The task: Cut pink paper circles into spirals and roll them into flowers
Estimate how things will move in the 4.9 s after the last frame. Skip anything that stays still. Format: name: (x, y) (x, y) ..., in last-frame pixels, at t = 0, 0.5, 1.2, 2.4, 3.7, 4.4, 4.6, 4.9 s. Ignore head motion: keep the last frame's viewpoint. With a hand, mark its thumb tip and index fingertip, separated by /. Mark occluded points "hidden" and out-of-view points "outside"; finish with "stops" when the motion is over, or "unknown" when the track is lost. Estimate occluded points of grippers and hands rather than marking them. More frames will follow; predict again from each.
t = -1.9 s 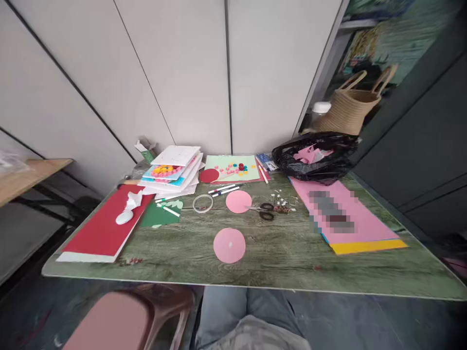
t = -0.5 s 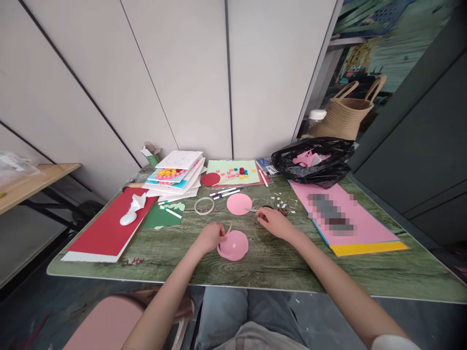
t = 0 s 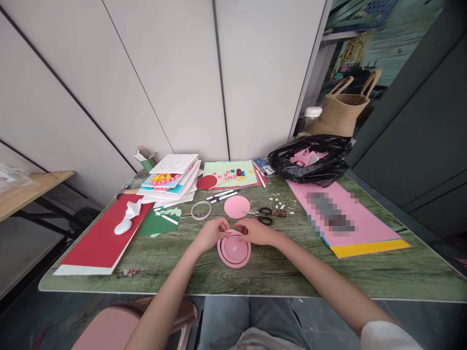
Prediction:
pink paper spiral: (234, 249) (237, 249) (240, 221) (233, 225) (229, 201) (232, 185) (236, 200) (242, 207)
black-handled scissors: (260, 215) (260, 215) hidden (253, 184) (248, 181) stops
left hand: (232, 234)/(229, 231) (233, 230)/(228, 230) (238, 191)/(236, 193) (235, 200)/(235, 207) (220, 158)/(224, 163) (221, 150)/(226, 154) (234, 179)/(235, 185) (242, 196)/(243, 202)
right hand: (238, 240)/(236, 232) (240, 237)/(244, 236) (249, 204)/(248, 203) (257, 187)/(257, 186) (238, 187)/(233, 184) (246, 176)/(244, 168) (253, 194)/(251, 189) (256, 197)/(253, 197)

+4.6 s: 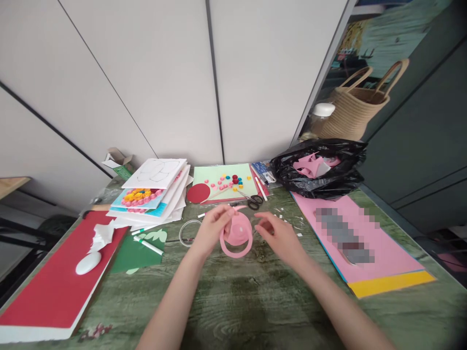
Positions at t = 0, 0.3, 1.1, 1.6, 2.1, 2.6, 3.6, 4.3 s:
pink paper spiral: (236, 234) (244, 237) (242, 227) stops
left hand: (234, 212)/(236, 217) (245, 230)/(246, 236) (252, 240)/(254, 241) (248, 238)/(251, 239) (247, 238)/(250, 239) (249, 241)/(251, 242) stops
right hand: (259, 228)/(255, 219) (263, 232)/(258, 229) (256, 240)/(256, 244) (260, 238)/(256, 237) (257, 241)/(253, 240) stops

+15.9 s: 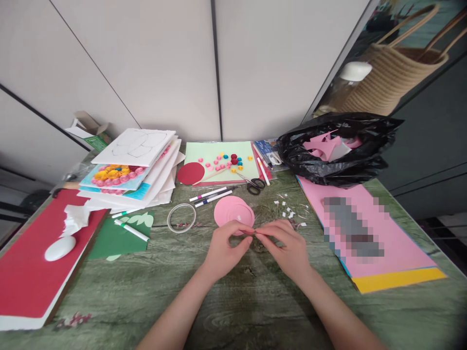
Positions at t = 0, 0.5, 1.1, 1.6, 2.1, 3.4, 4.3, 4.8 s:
left hand: (250, 239)/(255, 233) (242, 244)/(259, 237) (244, 247)/(259, 241) (254, 245)/(259, 242) (256, 242)/(255, 245) (252, 236)/(257, 231) (253, 239)/(260, 237) (258, 245)/(264, 242)
right hand: (260, 235)/(256, 233) (258, 236)/(258, 239) (254, 239)/(261, 242) (256, 238)/(263, 242) (252, 242)/(262, 246) (264, 234)/(260, 232) (257, 236)/(262, 237) (255, 240)/(260, 235)

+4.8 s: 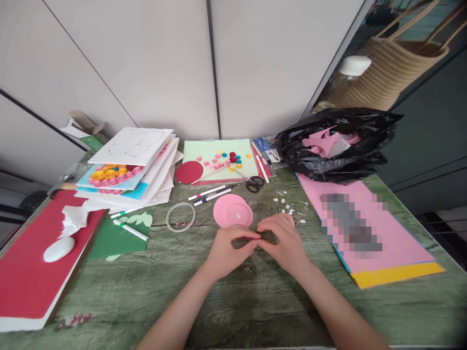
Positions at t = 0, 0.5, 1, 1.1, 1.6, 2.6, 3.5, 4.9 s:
left hand: (257, 242)/(263, 239) (258, 241)/(260, 245) (239, 219)/(241, 222) (241, 221)/(243, 223) (253, 231)/(256, 231) (253, 241)/(263, 225) (253, 237)/(259, 234) (257, 238)/(261, 238)
right hand: (254, 238)/(259, 232) (250, 244)/(256, 235) (257, 233)/(253, 235) (257, 231)/(251, 221) (258, 233)/(257, 227) (259, 230)/(260, 229) (257, 234)/(263, 239) (255, 237)/(265, 238)

